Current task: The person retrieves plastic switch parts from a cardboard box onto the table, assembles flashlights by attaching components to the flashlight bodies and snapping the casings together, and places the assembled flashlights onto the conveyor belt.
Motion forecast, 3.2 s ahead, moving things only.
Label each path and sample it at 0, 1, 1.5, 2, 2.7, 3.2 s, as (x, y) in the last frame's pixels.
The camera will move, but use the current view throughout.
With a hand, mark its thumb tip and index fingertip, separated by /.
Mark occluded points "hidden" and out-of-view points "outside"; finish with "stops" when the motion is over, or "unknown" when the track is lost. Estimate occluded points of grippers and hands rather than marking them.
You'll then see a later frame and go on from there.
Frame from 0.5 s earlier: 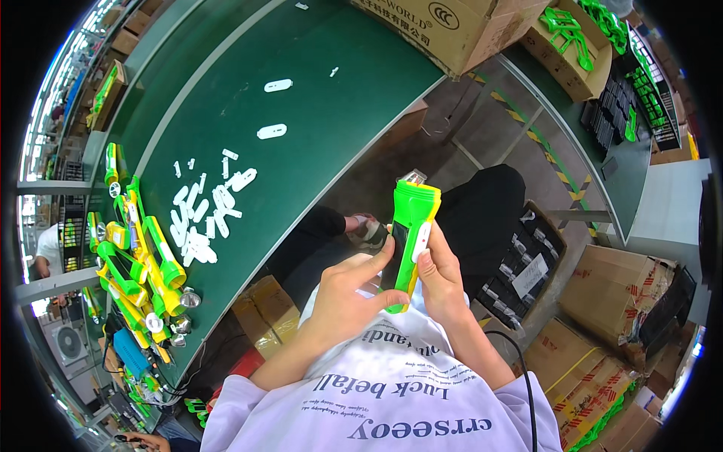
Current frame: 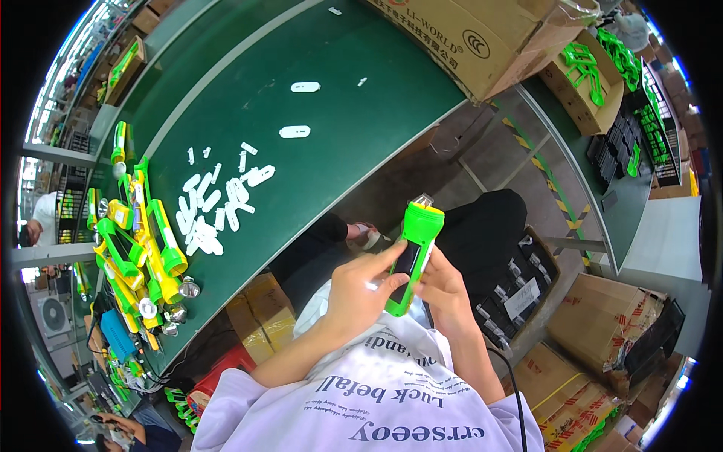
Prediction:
green and yellow flashlight: (415, 255) (417, 294) (410, 295) (410, 298) (417, 271) (507, 264)
left hand: (402, 279)/(402, 244) (411, 257)/(419, 248) (405, 254)/(410, 245) (396, 263)/(401, 255) (185, 226)/(184, 216) (179, 244)/(176, 236)
right hand: (412, 282)/(412, 240) (399, 329)/(400, 291) (393, 327)/(395, 293) (393, 332)/(392, 281) (400, 297)/(405, 258) (494, 266)/(502, 257)

